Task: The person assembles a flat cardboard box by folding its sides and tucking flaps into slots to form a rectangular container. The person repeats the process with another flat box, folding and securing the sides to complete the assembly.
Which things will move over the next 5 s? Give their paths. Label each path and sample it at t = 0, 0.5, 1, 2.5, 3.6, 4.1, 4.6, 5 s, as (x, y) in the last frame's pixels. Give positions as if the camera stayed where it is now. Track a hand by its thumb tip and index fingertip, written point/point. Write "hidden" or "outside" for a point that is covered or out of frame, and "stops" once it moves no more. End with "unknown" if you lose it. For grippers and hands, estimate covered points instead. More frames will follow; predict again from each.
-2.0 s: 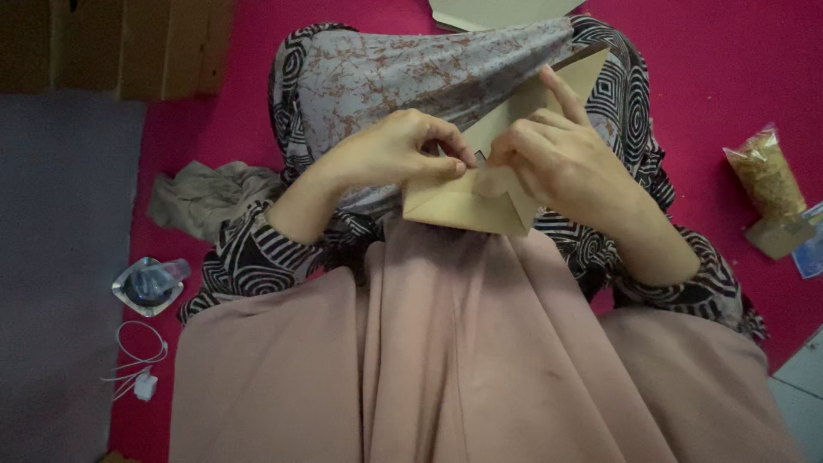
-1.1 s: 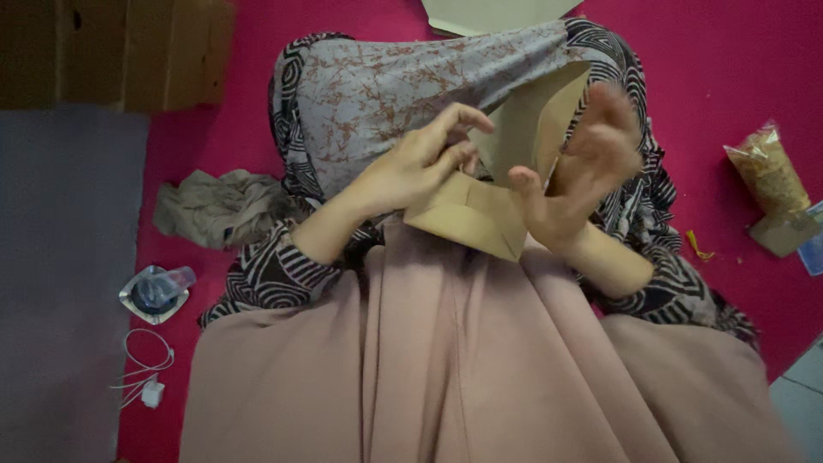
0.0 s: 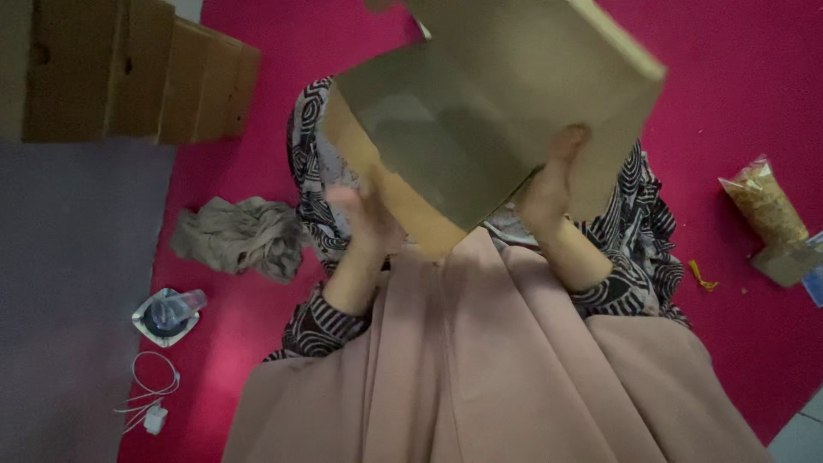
brown cardboard box: (469, 129) (441, 132) (454, 152) (462, 136) (410, 114) (429, 131) (451, 128) (438, 133)
left hand: (324, 193)/(379, 145) (344, 175)/(377, 144) (429, 249)/(438, 191) (465, 243)/(389, 107) (337, 126)/(408, 102) (361, 116)/(441, 107) (380, 115)/(450, 112) (377, 117)/(449, 107)
right hand: (583, 138)/(562, 104) (524, 196)/(524, 151) (603, 150)/(573, 31) (589, 152)/(518, 104) (513, 168)/(528, 72) (481, 190)/(476, 153) (482, 145)/(522, 120) (490, 191)/(500, 116)

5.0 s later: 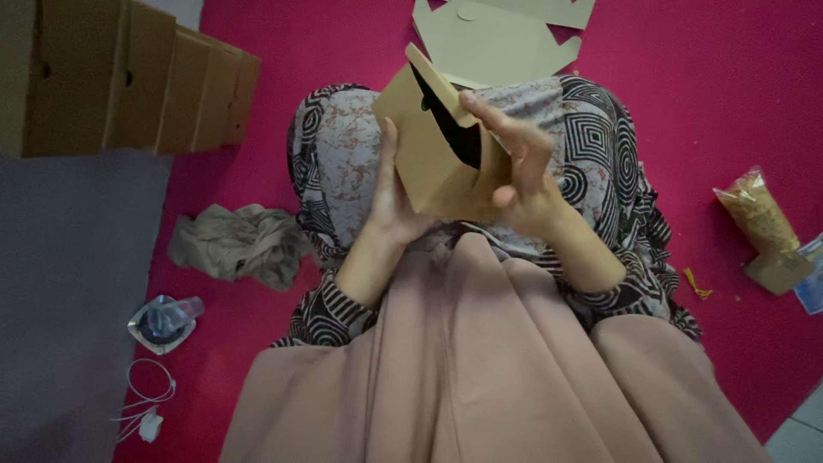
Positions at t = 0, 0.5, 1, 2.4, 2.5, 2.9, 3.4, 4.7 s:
brown cardboard box: (440, 141) (435, 132) (461, 168) (433, 64) (436, 71) (298, 75) outside outside
left hand: (380, 126)/(450, 116) (383, 129)/(445, 118) (431, 154)/(465, 146) (358, 130)/(329, 92) (330, 154)/(295, 81) (291, 144)/(230, 108) (78, 84)/outside (400, 107)/(391, 75)
right hand: (490, 198)/(500, 126) (497, 189)/(475, 135) (493, 137)/(490, 55) (493, 127)/(488, 101) (499, 124)/(514, 68) (461, 125)/(462, 69) (452, 110)/(439, 100) (464, 35)/(473, 12)

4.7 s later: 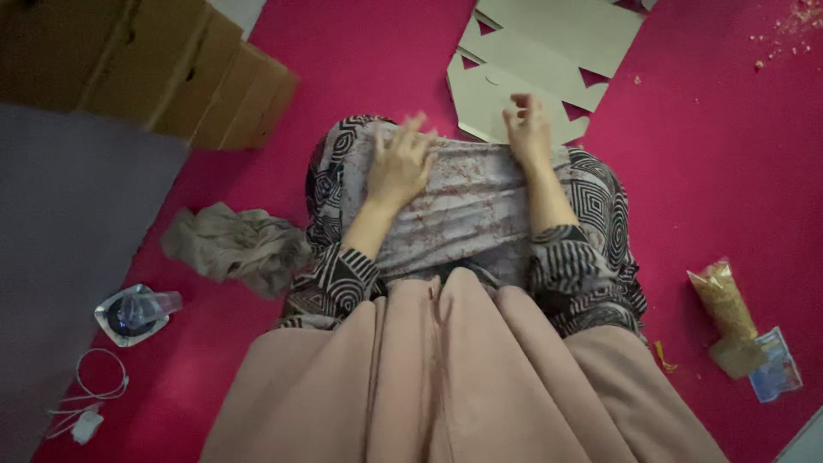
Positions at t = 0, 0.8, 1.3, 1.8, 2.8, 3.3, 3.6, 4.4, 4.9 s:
die-cut cardboard box blank: (547, 51) (547, 51) (553, 42) (498, 69) (482, 218) (476, 219) (484, 224) (493, 227) (495, 228)
left hand: (437, 154)/(435, 126) (445, 154)/(442, 129) (445, 153)/(440, 129) (354, 99)/(354, 82) (359, 273)/(355, 214) (371, 231)/(355, 198) (377, 232)/(364, 199) (430, 252)/(426, 220) (434, 249)/(428, 199)
right hand: (502, 106)/(513, 89) (483, 130)/(494, 85) (495, 106)/(498, 72) (531, 162)/(524, 138) (563, 227)/(558, 212) (437, 268)/(434, 228) (441, 262)/(439, 223) (425, 255)/(429, 229) (443, 242)/(450, 212)

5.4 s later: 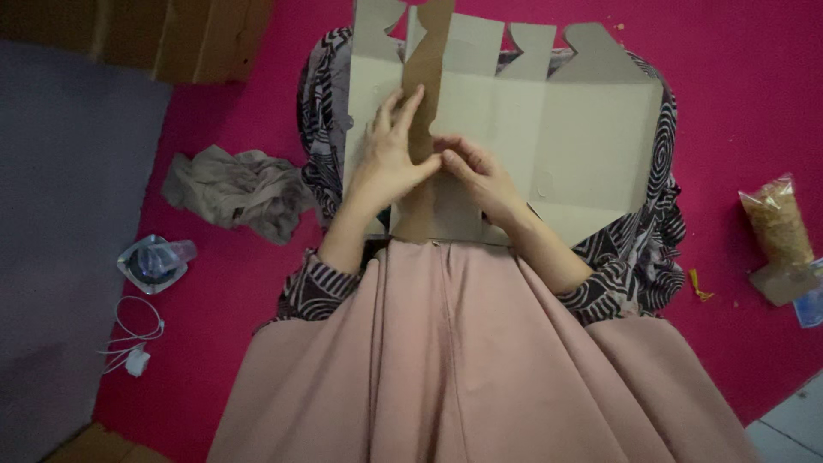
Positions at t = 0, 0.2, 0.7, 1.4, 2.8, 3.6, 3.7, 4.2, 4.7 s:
die-cut cardboard box blank: (508, 139) (509, 139) (463, 113) (473, 114) (475, 116) (472, 113) (469, 110) (442, 103) (460, 78)
left hand: (437, 160)/(418, 86) (419, 126)/(406, 86) (373, 103)/(345, 71) (456, 150)/(440, 93) (500, 187)/(507, 126) (473, 152)/(476, 108) (466, 153)/(472, 108) (475, 159)/(480, 110) (452, 139)/(452, 90)
right hand: (445, 153)/(430, 139) (450, 149)/(429, 140) (505, 144)/(511, 112) (583, 134)/(603, 94) (580, 157)/(604, 97) (566, 152)/(590, 116) (545, 154)/(536, 134) (495, 136)/(515, 87) (575, 57)/outside

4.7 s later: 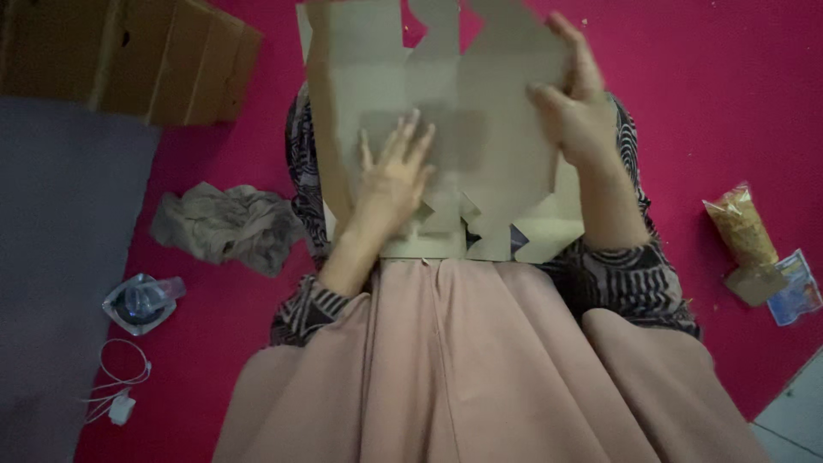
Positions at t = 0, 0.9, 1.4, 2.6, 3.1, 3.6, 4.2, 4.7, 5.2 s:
die-cut cardboard box blank: (435, 113) (434, 104) (425, 101) (402, 103) (396, 116) (405, 113) (402, 114) (406, 108) (412, 105)
left hand: (432, 168)/(428, 124) (314, 79)/(304, 47) (317, 77)/(306, 41) (396, 155)/(392, 101) (384, 148)/(378, 106) (260, 37)/(253, 12) (210, 58)/(251, 40) (328, 188)/(257, 130) (309, 160)/(282, 130)
right hand: (535, 91)/(552, 23) (583, 86)/(561, 87) (525, 64)/(543, 3) (384, 9)/outside (364, 70)/(354, 65) (366, 103)/(357, 68) (365, 108)/(355, 68) (371, 216)/(367, 137) (387, 203)/(372, 139)

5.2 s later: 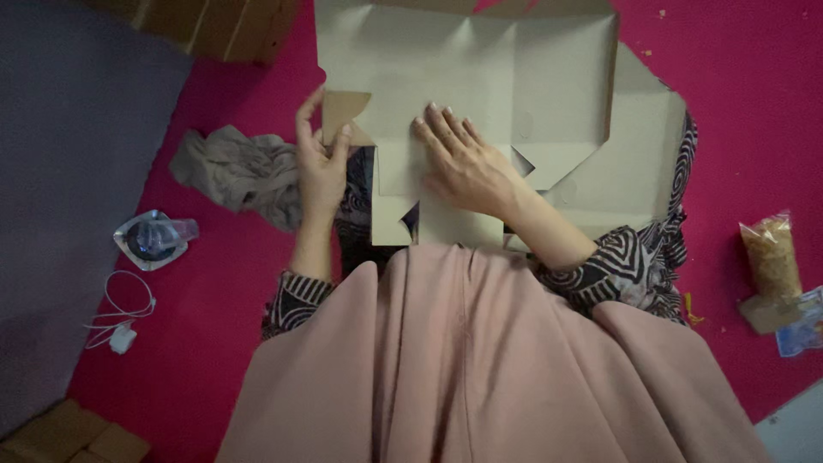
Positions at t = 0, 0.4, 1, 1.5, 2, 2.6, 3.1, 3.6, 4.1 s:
die-cut cardboard box blank: (463, 84) (461, 84) (479, 86) (479, 89) (485, 85) (487, 85) (485, 83) (490, 61) (482, 74)
left hand: (347, 129)/(323, 94) (353, 126)/(325, 87) (439, 173)/(442, 121) (445, 173)/(447, 120) (454, 175)/(464, 127) (468, 189)/(480, 142) (470, 186)/(478, 143) (464, 185)/(470, 144) (445, 165)/(443, 127)
right hand: (421, 184)/(416, 114) (450, 178)/(422, 134) (449, 134)/(464, 80) (504, 185)/(502, 123) (481, 134)/(509, 70) (543, 145)/(568, 91) (562, 138)/(587, 91) (571, 39)/outside (505, 14)/(506, 1)

